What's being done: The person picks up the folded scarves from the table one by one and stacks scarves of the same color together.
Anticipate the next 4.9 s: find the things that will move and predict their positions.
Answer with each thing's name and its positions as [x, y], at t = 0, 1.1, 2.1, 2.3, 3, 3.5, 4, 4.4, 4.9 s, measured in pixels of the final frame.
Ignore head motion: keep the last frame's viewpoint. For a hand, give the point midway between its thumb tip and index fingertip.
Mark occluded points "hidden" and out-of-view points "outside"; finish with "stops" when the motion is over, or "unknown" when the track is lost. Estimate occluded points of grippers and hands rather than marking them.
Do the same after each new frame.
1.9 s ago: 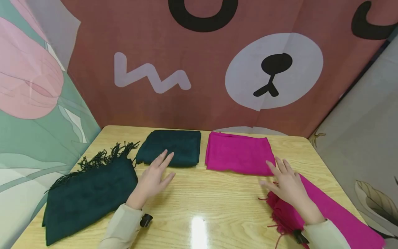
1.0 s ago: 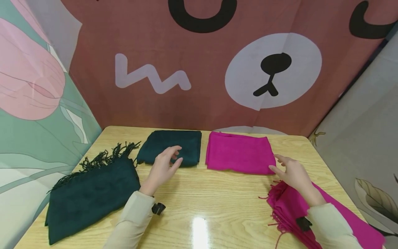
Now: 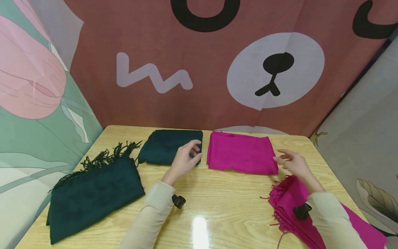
left hand: [203, 149] [212, 141] [215, 141] [215, 142] [217, 146] [217, 148] [217, 149] stops
right hand: [278, 154] [282, 151] [277, 151] [276, 151] [272, 153] [271, 155] [270, 157] stops

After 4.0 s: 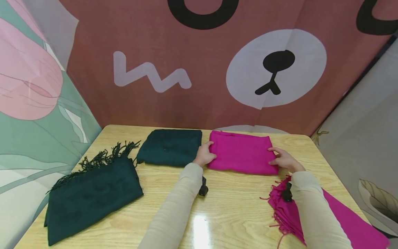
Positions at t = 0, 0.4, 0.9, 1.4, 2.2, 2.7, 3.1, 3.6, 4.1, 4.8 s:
folded magenta scarf: [243, 153] [242, 153] [242, 154] [242, 155] [242, 157] [242, 158] [242, 158] [242, 160] [242, 162] [241, 164]
left hand: [216, 149] [217, 151] [216, 151] [216, 153] [215, 155] [216, 155] [216, 157] [216, 158] stops
right hand: [270, 157] [270, 159] [271, 159] [271, 161] [272, 160] [272, 160] [272, 161] [273, 162] [273, 164] [272, 166]

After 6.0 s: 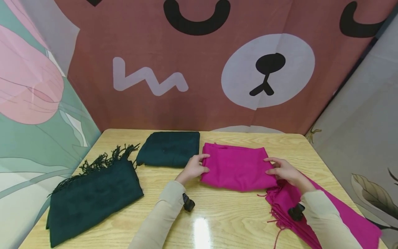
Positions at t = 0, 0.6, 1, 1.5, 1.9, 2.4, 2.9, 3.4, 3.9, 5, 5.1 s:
folded magenta scarf: [237, 167] [236, 169] [236, 170] [235, 172] [234, 173] [234, 176] [234, 179] [233, 182] [233, 184] [230, 190] [230, 191]
left hand: [212, 163] [211, 165] [211, 166] [209, 168] [208, 170] [208, 173] [207, 177] [206, 180] [205, 183] [201, 191] [201, 192]
right hand: [267, 166] [266, 168] [266, 170] [265, 172] [265, 174] [265, 177] [266, 180] [266, 183] [267, 186] [264, 191] [264, 192]

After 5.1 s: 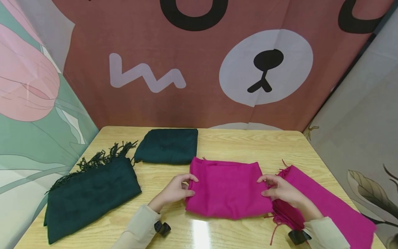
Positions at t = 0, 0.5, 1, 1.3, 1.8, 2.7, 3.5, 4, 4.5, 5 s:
folded magenta scarf: [228, 188] [225, 190] [222, 190] [220, 191] [217, 192] [211, 193] [208, 193] stops
left hand: [199, 189] [195, 190] [192, 191] [190, 191] [187, 192] [180, 194] [176, 195] [174, 197] [169, 193] [175, 187]
right hand: [261, 189] [259, 190] [256, 191] [254, 192] [251, 192] [245, 194] [243, 196] [244, 196] [246, 195] [252, 194]

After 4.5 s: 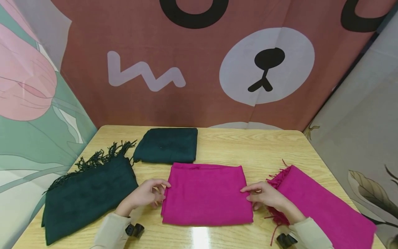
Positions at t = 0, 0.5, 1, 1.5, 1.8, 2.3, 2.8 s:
left hand: [168, 193] [174, 187] [183, 182] [190, 178] [193, 175] [196, 172] [204, 167]
right hand: [246, 196] [252, 195] [261, 194] [270, 194] [276, 194] [289, 196] [302, 195]

